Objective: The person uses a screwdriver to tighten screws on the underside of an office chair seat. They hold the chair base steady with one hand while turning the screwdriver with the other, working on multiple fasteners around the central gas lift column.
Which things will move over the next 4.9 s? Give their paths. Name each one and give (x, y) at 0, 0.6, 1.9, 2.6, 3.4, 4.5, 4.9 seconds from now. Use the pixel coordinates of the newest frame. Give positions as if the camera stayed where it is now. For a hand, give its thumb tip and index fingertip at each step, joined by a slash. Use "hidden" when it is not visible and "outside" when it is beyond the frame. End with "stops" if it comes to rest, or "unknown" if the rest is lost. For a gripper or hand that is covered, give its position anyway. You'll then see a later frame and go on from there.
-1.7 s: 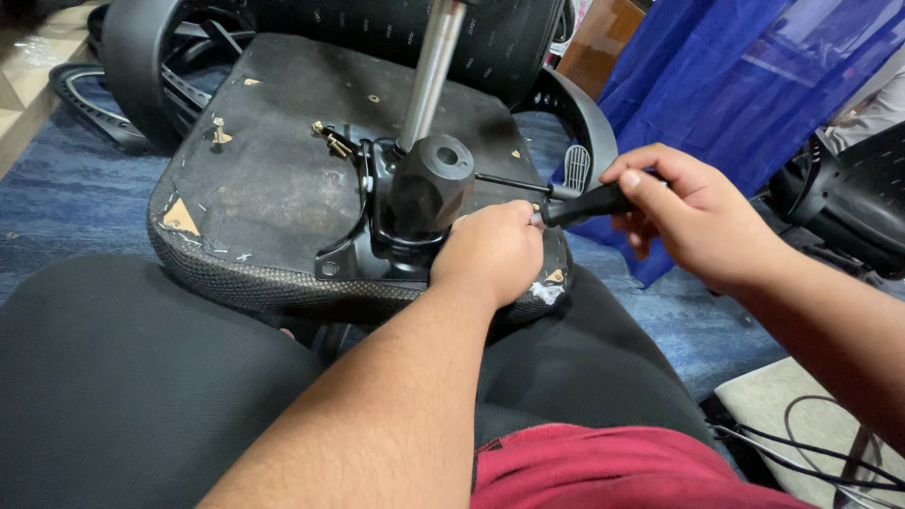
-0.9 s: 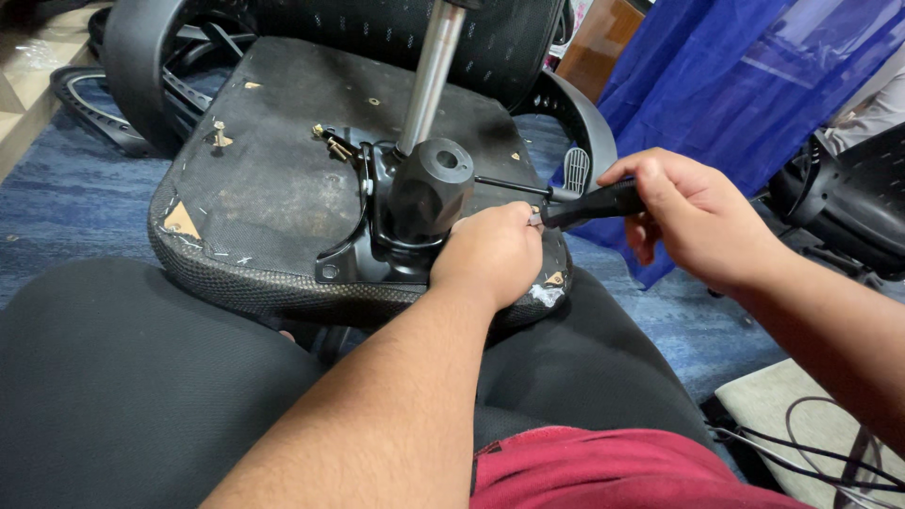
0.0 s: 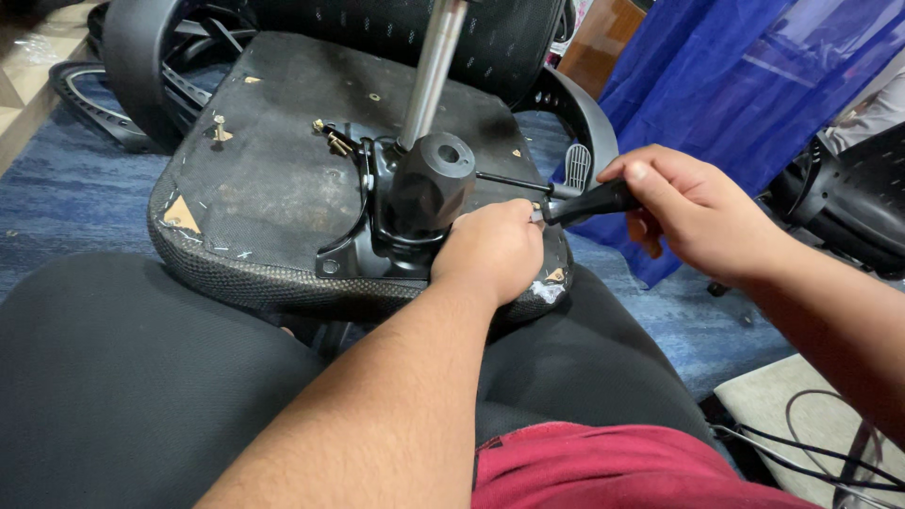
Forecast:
right hand: (629, 173)/(600, 181) (641, 198)/(631, 159) (641, 189)/(619, 164) (642, 197)/(630, 168) (641, 195)/(632, 161) (642, 177)/(612, 186) (654, 167)/(622, 170)

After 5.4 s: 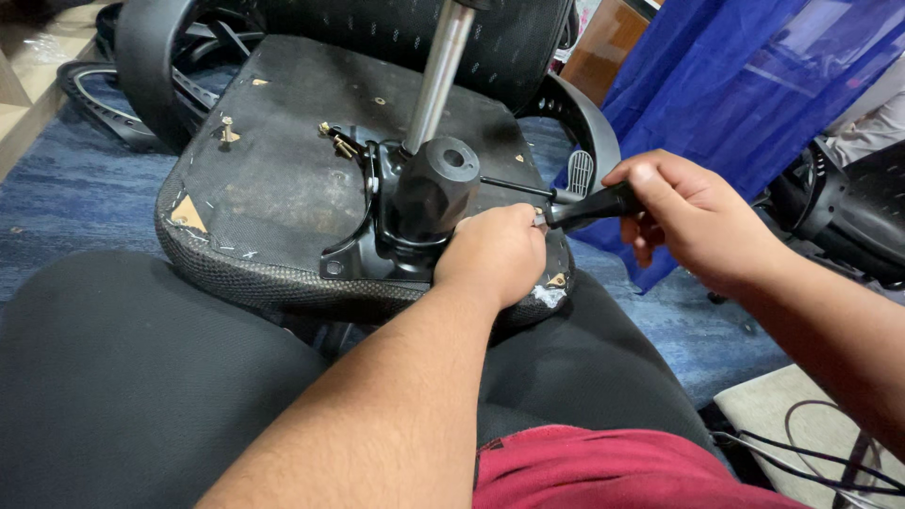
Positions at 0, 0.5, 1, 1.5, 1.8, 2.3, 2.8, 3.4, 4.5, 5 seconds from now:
black-handled screwdriver: (574, 211) (576, 211) (576, 205) (576, 210) (583, 199) (645, 186) (545, 256) (545, 253) (567, 230) (706, 99)
chair tilt mechanism with gas lift column: (419, 174) (419, 174) (419, 174) (419, 174) (419, 174) (419, 174) (371, 160) (483, 173) (436, 179) (451, 168)
left hand: (536, 227)/(531, 233) (535, 228)/(534, 232) (541, 225)/(531, 233) (544, 225)/(531, 235) (558, 242)/(557, 195) (611, 223)/(642, 169) outside outside/(483, 2) (513, 75)/(489, 48) (568, 201)/(519, 147)
right hand: (638, 173)/(603, 182) (646, 170)/(610, 185) (646, 185)/(629, 177) (639, 178)/(616, 183) (637, 187)/(630, 161) (628, 191)/(628, 171) (576, 291)/(543, 240) (574, 290)/(541, 243) (592, 254)/(565, 200) (800, 95)/(803, 72)

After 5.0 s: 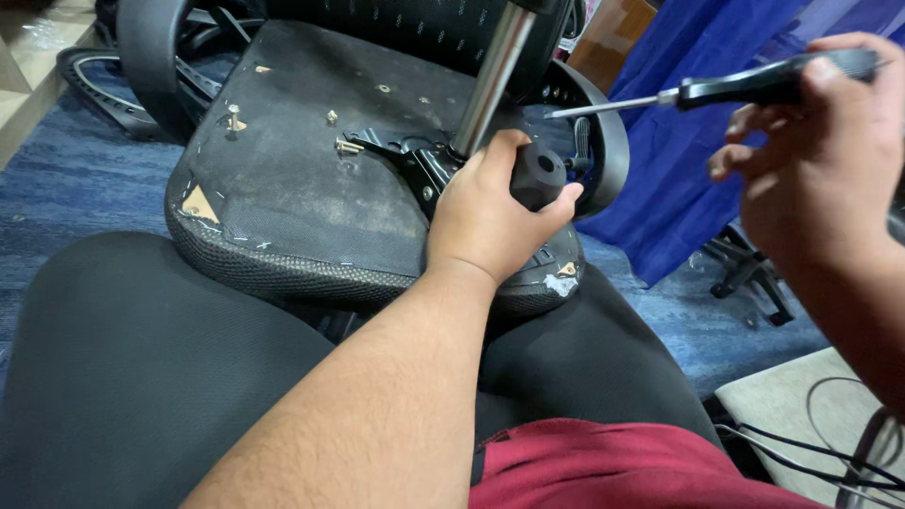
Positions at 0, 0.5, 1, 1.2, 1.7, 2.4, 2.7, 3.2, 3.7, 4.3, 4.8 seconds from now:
black-handled screwdriver: (714, 91) (709, 125) (706, 124) (705, 119) (709, 121) (711, 126) (711, 120) (713, 118) stops
left hand: (573, 193)/(524, 138) (562, 195)/(532, 137) (571, 178)/(564, 162) (568, 178)/(560, 159) stops
right hand: (810, 87)/(812, 64) (805, 108)/(819, 79) (799, 104)/(825, 52) (822, 81)/(823, 52) (847, 91)/(819, 55) (856, 84)/(829, 80) (850, 71)/(821, 73) (857, 76)/(820, 41) (825, 89)/(830, 28) (828, 104)/(827, 42) (826, 89)/(829, 32)

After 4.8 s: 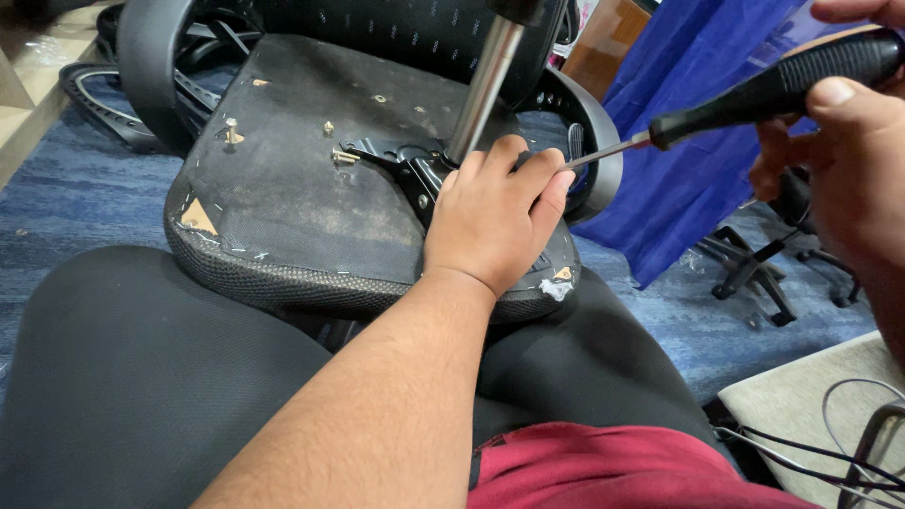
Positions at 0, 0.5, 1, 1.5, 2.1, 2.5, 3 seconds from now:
black-handled screwdriver: (707, 116) (705, 121) (701, 130) (705, 130) (708, 134) (705, 129) (685, 82)
right hand: (815, 90)/(817, 33) (817, 90)/(819, 56) (822, 82)/(806, 75) (826, 81)/(808, 83) (834, 90)/(808, 85) (821, 60)/(819, 69) outside

